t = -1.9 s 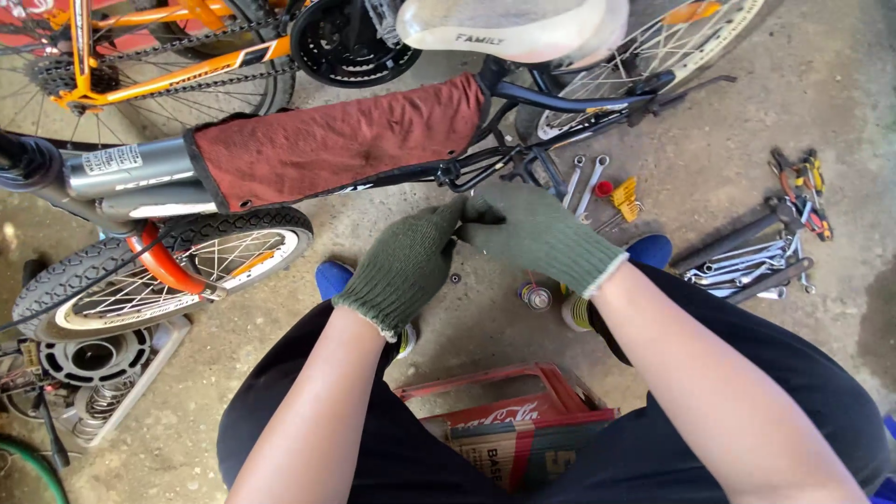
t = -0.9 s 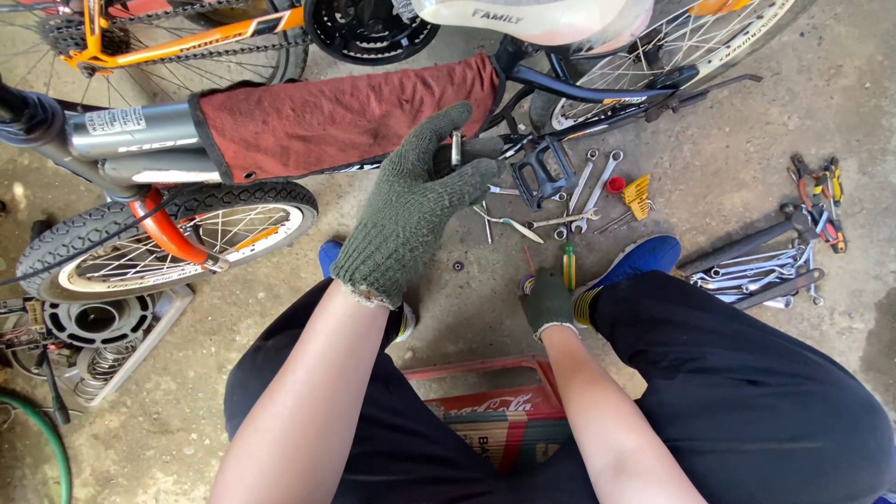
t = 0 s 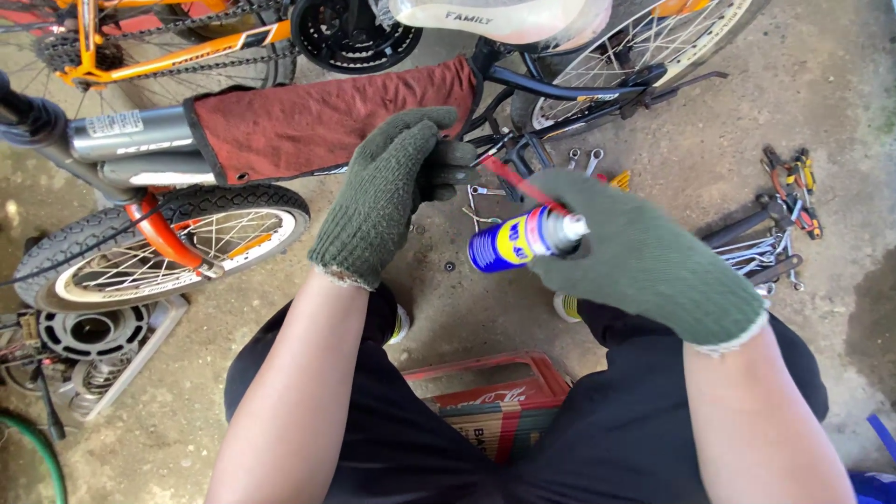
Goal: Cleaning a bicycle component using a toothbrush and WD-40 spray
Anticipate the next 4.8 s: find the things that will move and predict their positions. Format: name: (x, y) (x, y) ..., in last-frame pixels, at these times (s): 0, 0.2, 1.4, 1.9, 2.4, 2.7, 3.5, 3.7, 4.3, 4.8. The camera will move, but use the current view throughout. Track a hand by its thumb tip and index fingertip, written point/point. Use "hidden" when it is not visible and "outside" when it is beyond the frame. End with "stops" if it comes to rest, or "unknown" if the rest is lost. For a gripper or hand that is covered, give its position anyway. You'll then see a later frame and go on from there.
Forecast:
small metal bolt: hidden hidden (401, 145) (417, 153) (424, 138) (435, 144) (436, 138) (447, 138) (427, 140) (446, 140)
WD-40 spray can with red straw: (521, 239) (539, 199) (585, 168) (611, 163) (624, 159) (625, 161) (621, 168) (619, 169) (615, 173) (628, 168)
left hand: (428, 128)/(456, 115) (421, 130)/(439, 100) (396, 124)/(407, 92) (408, 132)/(411, 115) (433, 145)/(429, 111) (428, 143)/(430, 109) (424, 140)/(423, 120) (427, 139)/(431, 119) (412, 118)/(417, 95) (467, 180)/(442, 95)
right hand: (547, 265)/(526, 200) (567, 226)/(566, 137) (566, 143)/(604, 74) (589, 141)/(631, 63) (598, 138)/(638, 57) (596, 140)/(634, 58) (589, 147)/(623, 71) (586, 148)/(621, 72) (583, 149)/(618, 73) (595, 145)/(637, 68)

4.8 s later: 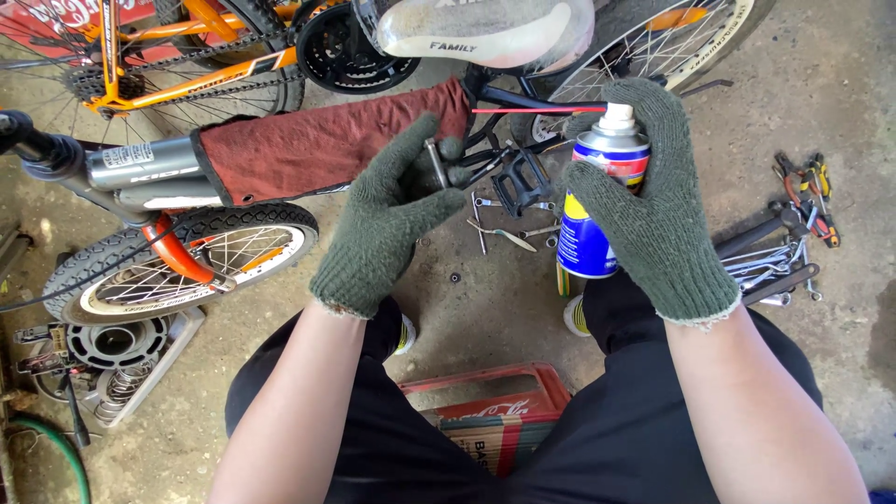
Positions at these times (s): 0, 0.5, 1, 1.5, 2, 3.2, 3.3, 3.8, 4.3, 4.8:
small metal bolt: (437, 164) (443, 168) (446, 172) (452, 181) stops
WD-40 spray can with red straw: (601, 196) (599, 211) (595, 215) (587, 216) (586, 220) (583, 222) stops
left hand: (458, 202)/(432, 122) (471, 202)/(447, 134) (470, 199)/(446, 133) (470, 203)/(455, 138) stops
right hand: (580, 168)/(616, 94) (570, 191)/(597, 119) (568, 192)/(589, 126) (558, 199)/(576, 131) (555, 203)/(573, 136) (549, 210)/(566, 144) stops

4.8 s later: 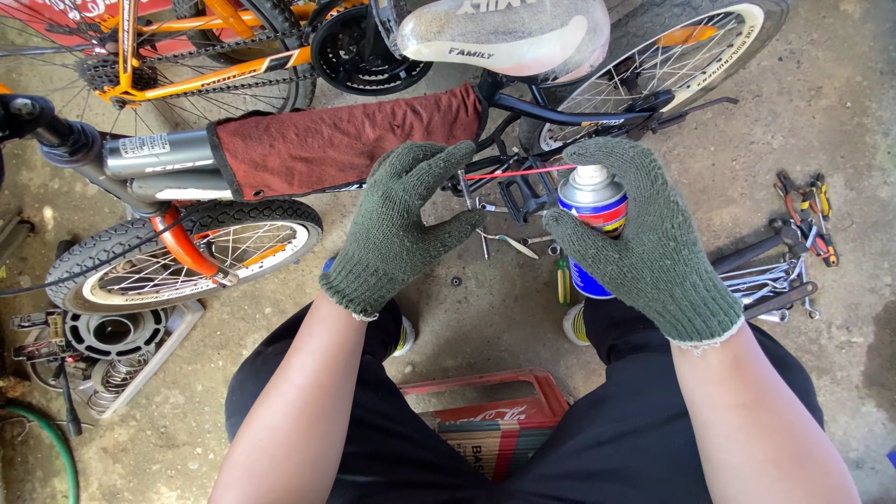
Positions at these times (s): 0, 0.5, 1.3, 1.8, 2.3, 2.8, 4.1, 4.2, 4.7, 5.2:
small metal bolt: (465, 189) (455, 183) (463, 192) (442, 182) (460, 182) (473, 199) (479, 196) (480, 200) (470, 205) (483, 216)
WD-40 spray can with red straw: (592, 232) (589, 239) (593, 235) (589, 220) (514, 284) (510, 295) (520, 304) stops
white and teal toothbrush: (515, 245) (515, 245) (515, 245) (515, 245) (515, 245) (515, 245) hidden hidden (555, 232) (535, 231)
left hand: (480, 215)/(471, 149) (473, 207)/(459, 141) (478, 220)/(469, 151) (462, 210)/(448, 145) (476, 209)/(467, 143) (488, 222)/(489, 169) (491, 218)/(493, 156) (493, 225)/(494, 164) (483, 233)/(487, 166) (493, 254)/(500, 186)
right hand: (557, 218)/(581, 158) (550, 227)/(573, 164) (559, 221)/(582, 162) (568, 206)/(608, 138) (503, 305)/(502, 252) (502, 308)/(503, 268) (518, 247)/(504, 220) (518, 265)/(509, 255) (588, 252)/(577, 224) (574, 254)/(551, 228)

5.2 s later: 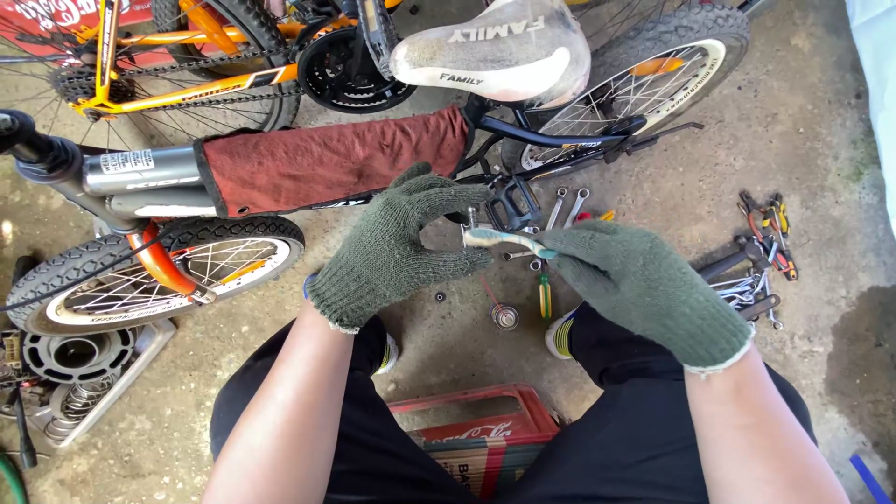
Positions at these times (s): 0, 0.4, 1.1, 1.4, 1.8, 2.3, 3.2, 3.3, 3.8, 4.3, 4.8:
small metal bolt: (472, 227) (464, 221) (452, 204) (443, 192) (440, 188) (442, 192) (442, 192) (439, 193) (445, 203) (444, 200) (440, 192)
white and teal toothbrush: (519, 242) (513, 238) (496, 227) (488, 222) (484, 221) (481, 215) (478, 216) (478, 223) (481, 209) (481, 211) (480, 223)
left hand: (482, 264)/(489, 199) (481, 259)/(483, 194) (479, 243)/(471, 178) (475, 228)/(460, 159) (471, 219)/(456, 155) (472, 229)/(458, 158) (469, 228)/(454, 154) (467, 229)/(448, 154) (467, 235)/(457, 161) (465, 229)/(457, 158) (465, 231)/(452, 156)
right hand: (558, 263)/(536, 239) (550, 266)/(533, 242) (534, 264)/(519, 234) (512, 260)/(512, 222) (498, 278)/(497, 238) (498, 264)/(496, 229) (488, 270)/(491, 236) (489, 266)/(490, 232) (506, 256)/(514, 221) (493, 265)/(503, 233) (495, 268)/(493, 236)

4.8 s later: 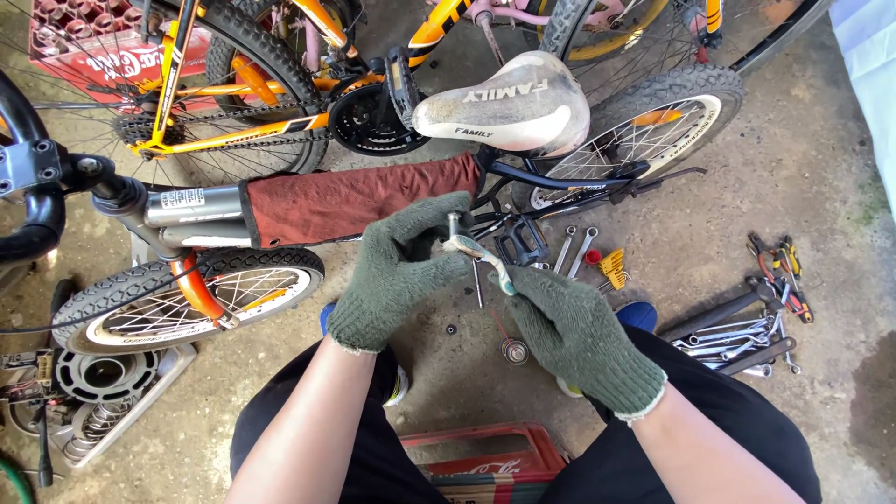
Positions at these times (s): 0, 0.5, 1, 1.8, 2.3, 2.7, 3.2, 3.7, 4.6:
small metal bolt: (454, 231) (465, 241) (455, 231) (458, 234) (457, 234) (457, 235) (468, 245) (468, 248) (471, 268)
white and teal toothbrush: (490, 259) (493, 243) (491, 252) (492, 254) (495, 260) (493, 258) (497, 243) (497, 247) (512, 288)
left hand: (476, 266)/(465, 199) (489, 277)/(476, 210) (481, 264)/(468, 198) (482, 267)/(469, 206) (480, 275)/(468, 209) (483, 269)/(468, 204) (492, 277)/(482, 213) (489, 279)/(475, 207) (486, 301)/(486, 247)
right hand: (503, 301)/(502, 272) (502, 290)/(505, 262) (504, 300)/(502, 275) (507, 298)/(506, 277) (506, 303)/(507, 271) (505, 307)/(502, 276) (509, 303)/(504, 275) (513, 295)/(504, 273) (553, 303)/(542, 285)

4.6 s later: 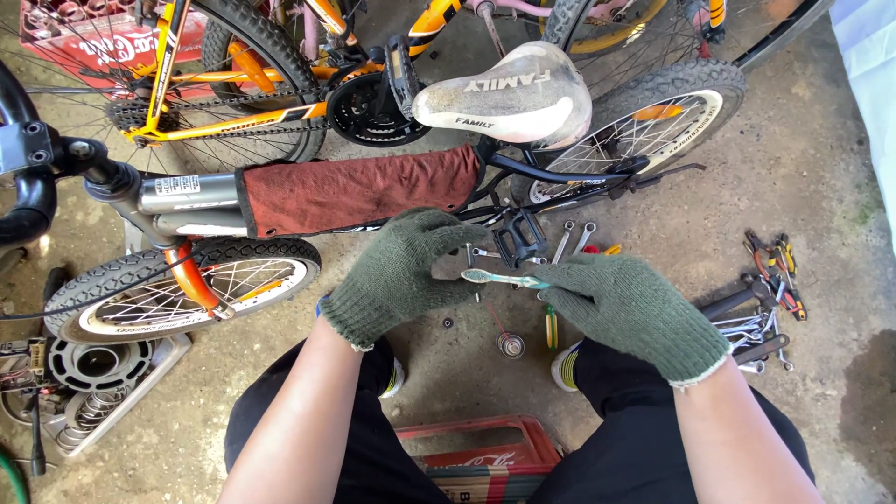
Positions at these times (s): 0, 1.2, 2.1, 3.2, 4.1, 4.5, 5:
small metal bolt: (469, 259) (490, 250) (520, 210) (465, 181) (467, 186) (462, 177) (473, 190)
white and teal toothbrush: (510, 280) (557, 206) (575, 185) (500, 190) (503, 192) (515, 193) (504, 194)
left hand: (484, 292)/(485, 238) (509, 278)/(503, 221) (512, 217)/(506, 185) (453, 188)/(457, 169) (454, 191)/(456, 174) (453, 184)/(455, 166) (466, 198)/(465, 178)
right hand: (551, 296)/(540, 277) (540, 262)/(530, 245) (524, 222)/(532, 243) (516, 237)/(508, 215) (520, 244)/(520, 218) (509, 250)/(512, 221) (520, 269)/(512, 234)

